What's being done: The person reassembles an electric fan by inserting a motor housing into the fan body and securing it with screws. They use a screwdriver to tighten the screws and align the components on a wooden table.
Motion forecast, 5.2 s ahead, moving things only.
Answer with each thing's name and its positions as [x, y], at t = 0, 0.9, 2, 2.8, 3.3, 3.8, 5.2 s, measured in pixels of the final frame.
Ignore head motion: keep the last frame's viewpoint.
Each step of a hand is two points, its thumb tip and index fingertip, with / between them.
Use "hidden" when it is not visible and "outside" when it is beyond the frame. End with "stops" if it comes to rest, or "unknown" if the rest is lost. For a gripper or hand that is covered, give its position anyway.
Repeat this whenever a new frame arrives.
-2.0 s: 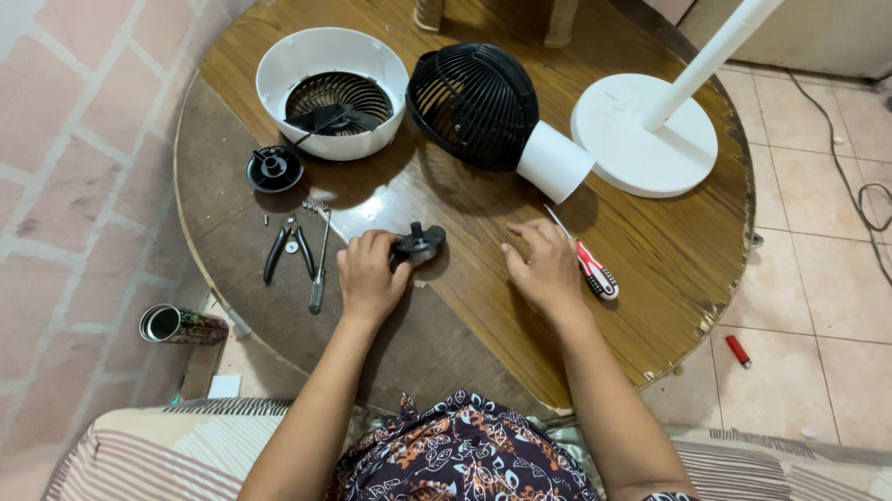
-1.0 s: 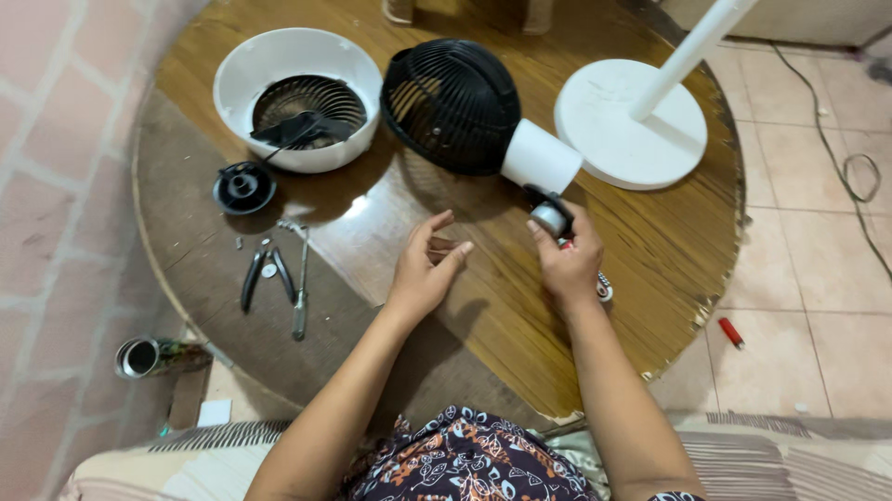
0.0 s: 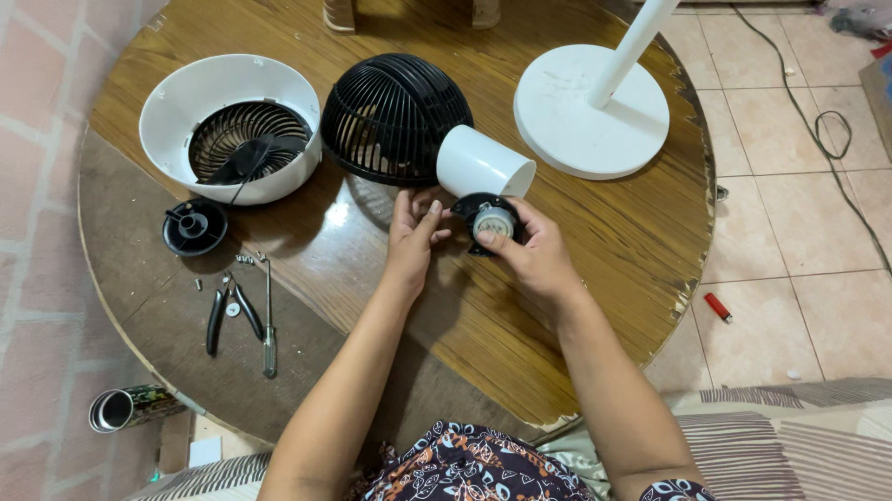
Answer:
black motor mount plate with silver motor: [489, 223] [462, 291] [488, 287] [463, 294] [467, 296] [474, 281] [459, 256]
black fan grille with white motor housing: [415, 129] [407, 183] [415, 195] stops
left hand: [437, 204]/[430, 183] [439, 259]/[408, 222] [442, 273]/[417, 226] [439, 276]/[414, 231] [441, 280]/[413, 233] [435, 280]/[415, 235] [412, 271]/[403, 241]
right hand: [482, 234]/[482, 210] [467, 319]/[460, 283] [472, 321]/[486, 274] [469, 328]/[479, 310] [503, 314]/[477, 304] [491, 301]/[496, 282] [454, 266]/[479, 245]

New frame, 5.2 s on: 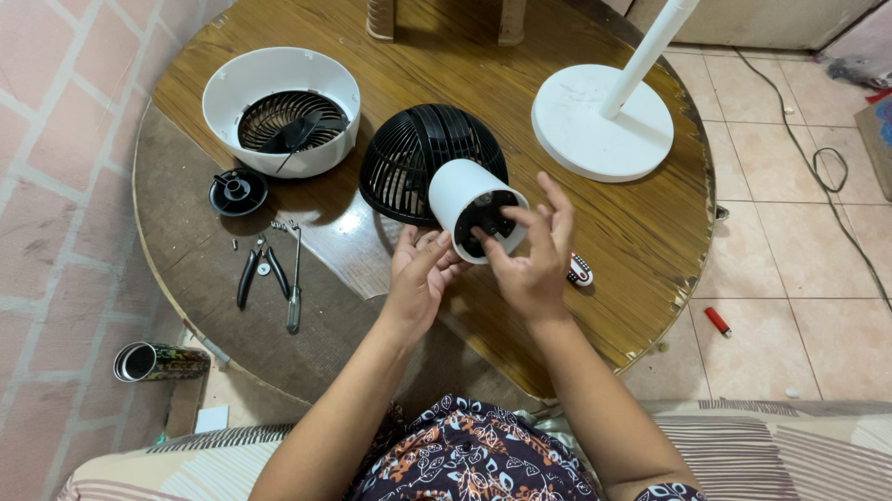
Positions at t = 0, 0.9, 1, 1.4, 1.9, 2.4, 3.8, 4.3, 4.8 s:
black motor mount plate with silver motor: [488, 223] [466, 209] [477, 207] [494, 208] [468, 214] [472, 212] [339, 229] [302, 203] [326, 206]
black fan grille with white motor housing: [443, 174] [441, 180] [448, 186] [452, 199] [446, 191] [446, 186] [416, 190] [402, 184] [411, 183]
left hand: [444, 233]/[433, 212] [414, 233]/[421, 236] [415, 241]/[420, 245] [378, 238]/[376, 232] [453, 224]/[427, 162] [449, 219]/[443, 177] [280, 241]/[281, 229] [286, 229]/[285, 234] [301, 213]/[298, 215]
right hand: [482, 233]/[508, 212] [468, 222]/[508, 190] [477, 214]/[521, 183] [486, 209]/[521, 178] [465, 223]/[511, 181] [472, 238]/[508, 179] [462, 215]/[512, 179] stops

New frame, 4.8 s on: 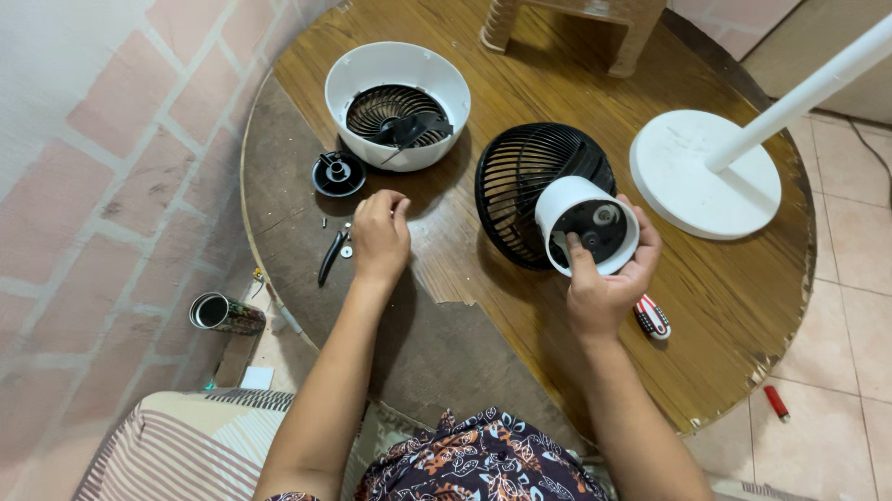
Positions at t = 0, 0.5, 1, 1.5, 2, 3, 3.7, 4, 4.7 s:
black motor mount plate with silver motor: [591, 232] [686, 261] [749, 265] [761, 243] stops
black fan grille with white motor housing: [555, 200] [584, 200] [602, 201] [607, 192] stops
red and white flag-pattern screwdriver: [648, 313] [648, 313] [642, 301] [637, 289] [638, 320] [626, 316] [626, 316] [617, 319] [618, 320]
small silver screw: hidden hidden hidden hidden [580, 291] [590, 255] [591, 250] stops
left hand: [405, 201]/[402, 201] [548, 285]/[555, 282] [588, 279]/[595, 277] [593, 272]/[590, 279] [588, 258]/[586, 283] [584, 239]/[597, 255] [583, 238]/[598, 252] [583, 236]/[599, 247] [578, 236]/[605, 246]
right hand: [573, 236]/[631, 211] [591, 245]/[641, 215] [625, 273]/[670, 229] [627, 302]/[644, 286] [659, 336]/[646, 324] [638, 336]/[618, 313] [636, 336]/[618, 313] [625, 341]/[607, 315] [620, 345]/[609, 313]

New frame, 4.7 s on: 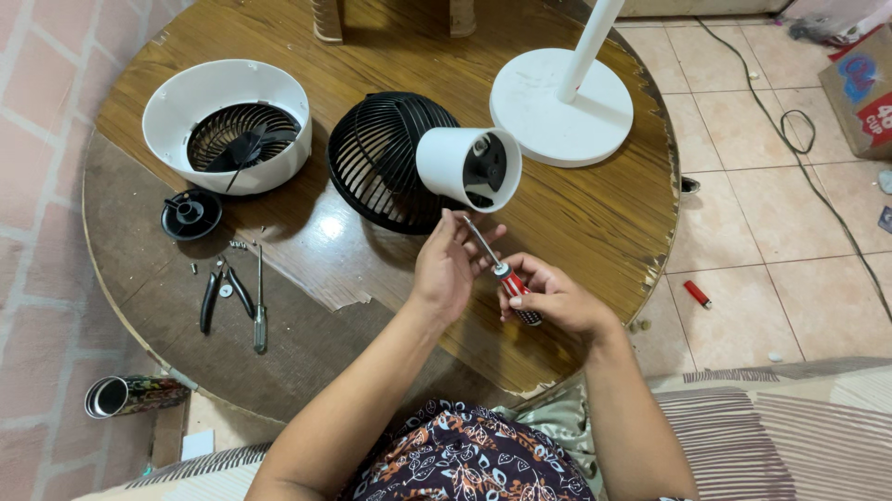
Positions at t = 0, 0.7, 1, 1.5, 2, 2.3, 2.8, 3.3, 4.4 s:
black motor mount plate with silver motor: [485, 168] [490, 218] [491, 218] [488, 225] [484, 227] [482, 229] [476, 234] stops
red and white flag-pattern screwdriver: [507, 277] [563, 248] [564, 250] [559, 250] [552, 252] [545, 251] [544, 251] [536, 251] [533, 254]
small silver screw: [463, 216] [512, 198] [512, 202] hidden hidden hidden hidden hidden hidden
left hand: [442, 209]/[472, 212] [456, 213]/[480, 209] [458, 212]/[481, 210] [468, 218]/[482, 211] [463, 220]/[479, 212] [463, 221]/[476, 214] [457, 222]/[472, 213] [456, 221]/[472, 212] [453, 215]/[465, 209]
right hand: [512, 300]/[497, 273] [580, 274]/[562, 237] [581, 273]/[559, 236] [561, 270]/[572, 251] [549, 267]/[561, 257] [551, 255]/[546, 254] [540, 259]/[538, 251] [538, 256]/[531, 260] [531, 276]/[545, 258]

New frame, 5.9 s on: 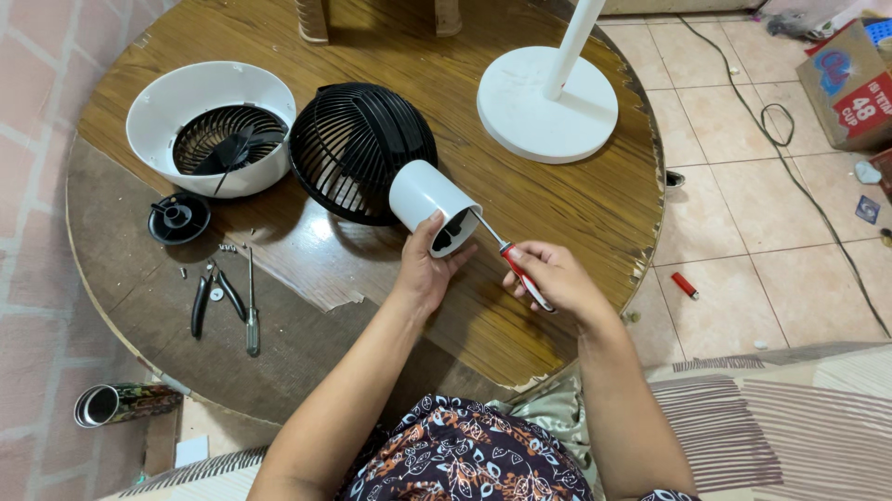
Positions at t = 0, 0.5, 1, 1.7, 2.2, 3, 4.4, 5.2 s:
black motor mount plate with silver motor: [452, 230] [451, 231] [450, 231] [447, 231] [445, 234] [443, 238] [416, 266] [416, 266]
black fan grille with white motor housing: [378, 166] [378, 166] [378, 168] [374, 167] [373, 167] [371, 169] [361, 170] [354, 175]
red and white flag-pattern screwdriver: [511, 259] [511, 259] [513, 259] [504, 261] [501, 258] [503, 268] [504, 222] [498, 239]
left hand: [436, 217]/[443, 210] [436, 217]/[446, 211] [433, 219]/[444, 210] [433, 217]/[437, 210] [432, 222]/[436, 212] [431, 225]/[433, 217] [389, 246]/[356, 234] [221, 316]/[180, 306]
right hand: [511, 252]/[505, 256] [515, 254]/[504, 260] [513, 260]/[510, 262] [500, 255]/[487, 260] [489, 262]/[479, 248] [504, 248]/[485, 246] [490, 230]/[509, 198] [249, 279]/[242, 265]

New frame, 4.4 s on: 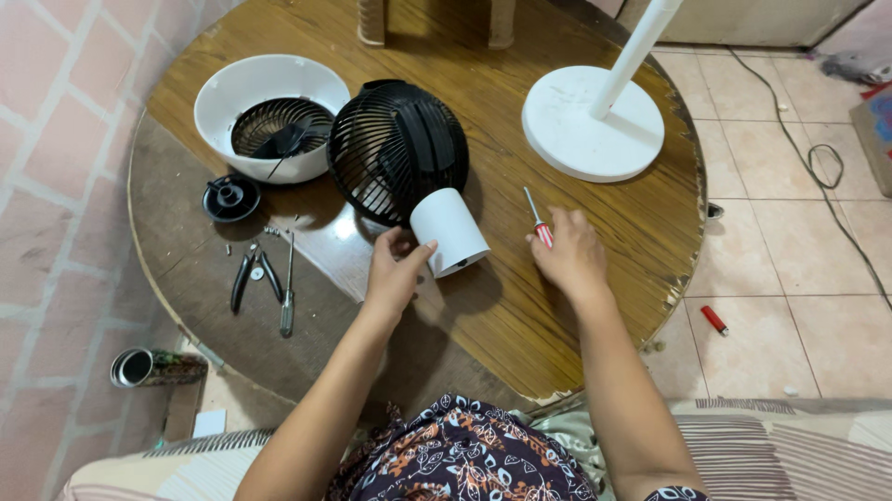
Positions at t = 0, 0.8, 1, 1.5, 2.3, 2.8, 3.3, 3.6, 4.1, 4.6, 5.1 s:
red and white flag-pattern screwdriver: [542, 231] [535, 248] [535, 248] [535, 248] [535, 248] [535, 248] [534, 231] [531, 225] [478, 270] stops
small silver screw: [297, 217] hidden hidden hidden [353, 254] [460, 241] [433, 236] [424, 239] [412, 244] [401, 248] [402, 250]
left hand: [430, 244]/[398, 230] [266, 296]/[231, 283] [276, 302]/[240, 281] [267, 301]/[242, 278] [337, 264]/[337, 251] [450, 247]/[452, 240] [429, 234]/[427, 235] [410, 234]/[408, 252] [386, 235]/[384, 259] [396, 237]/[399, 263] [397, 237]/[403, 262]
right hand: [529, 237]/[551, 208] [295, 264]/[290, 250] [280, 238]/[278, 228] [290, 236]/[299, 230] [355, 261]/[361, 259] [466, 242]/[469, 243] [527, 245]/[542, 232] [525, 224]/[534, 209] [484, 286]/[473, 260] stops

